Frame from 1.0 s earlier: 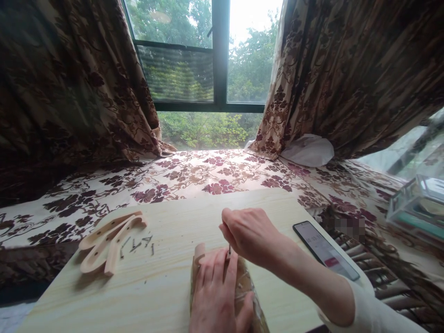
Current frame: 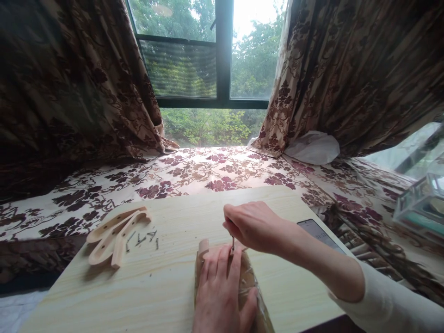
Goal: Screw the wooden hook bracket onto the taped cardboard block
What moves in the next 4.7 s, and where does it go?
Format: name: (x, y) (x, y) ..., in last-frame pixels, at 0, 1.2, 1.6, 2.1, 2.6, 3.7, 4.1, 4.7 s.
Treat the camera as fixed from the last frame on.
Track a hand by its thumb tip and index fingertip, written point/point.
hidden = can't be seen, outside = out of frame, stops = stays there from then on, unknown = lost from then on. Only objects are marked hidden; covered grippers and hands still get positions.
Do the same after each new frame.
left hand: (245, 285)/(240, 249) (245, 284)/(237, 251) (247, 283)/(237, 251) (242, 286)/(238, 250) (244, 287)/(239, 250) (245, 289)/(240, 251) (245, 288)/(239, 250) (228, 260)/(236, 252)
right hand: (228, 223)/(234, 224) (228, 229)/(233, 233) (228, 226)/(234, 230) (229, 228)/(235, 230) (229, 228)/(235, 229) (230, 230)/(231, 231) (230, 225)/(233, 223) (228, 221)/(228, 228)

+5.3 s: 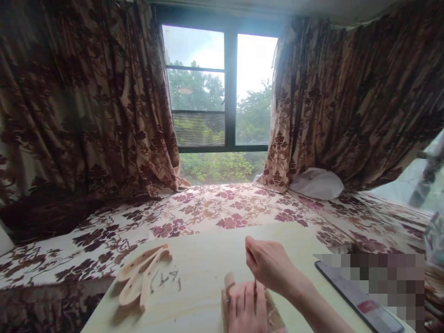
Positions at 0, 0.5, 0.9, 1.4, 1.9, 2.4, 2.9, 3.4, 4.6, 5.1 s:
small dark-handled screwdriver: (255, 279) (255, 276) (257, 274) (259, 269) (259, 264) (259, 273) (260, 272) (259, 262) (258, 265) (258, 268)
left hand: (284, 318)/(260, 286) (269, 298)/(263, 289) unknown
right hand: (253, 250)/(251, 256) (255, 252)/(254, 261) (258, 258)/(258, 267) (256, 258)/(257, 259) (257, 255)/(261, 259) (255, 256)/(259, 261) (256, 258)/(259, 264) (256, 258)/(256, 257) (255, 257)/(259, 262) (255, 258)/(260, 262)

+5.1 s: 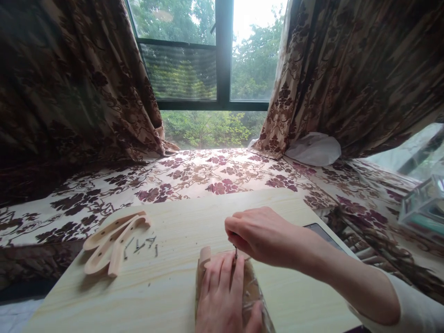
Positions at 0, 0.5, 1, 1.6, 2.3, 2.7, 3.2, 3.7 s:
left hand: (247, 298)/(241, 259) (245, 296)/(240, 260) (246, 297)/(241, 259) (250, 299)/(242, 260) (248, 300)/(242, 259) (250, 300)/(243, 259) (232, 279)/(239, 261) (237, 279)/(240, 261)

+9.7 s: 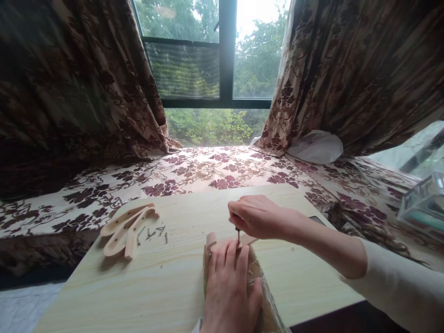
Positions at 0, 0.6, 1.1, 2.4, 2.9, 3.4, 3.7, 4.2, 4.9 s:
left hand: (250, 277)/(249, 247) (251, 277)/(247, 244) (251, 278)/(247, 243) (255, 276)/(249, 244) (255, 277)/(248, 244) (258, 278)/(249, 245) (256, 276)/(249, 244) (259, 277)/(249, 244) (260, 277)/(248, 244)

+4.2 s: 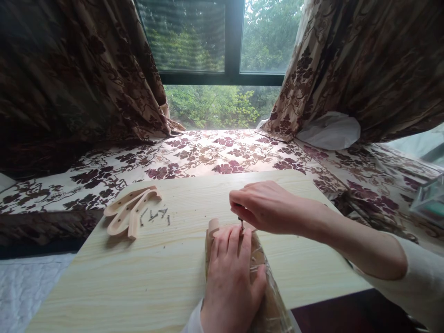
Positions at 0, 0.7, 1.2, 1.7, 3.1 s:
right hand: (235, 207)/(242, 211) (238, 202)/(245, 204) (239, 205)/(247, 208) (240, 207)/(245, 209) (247, 212)/(246, 216)

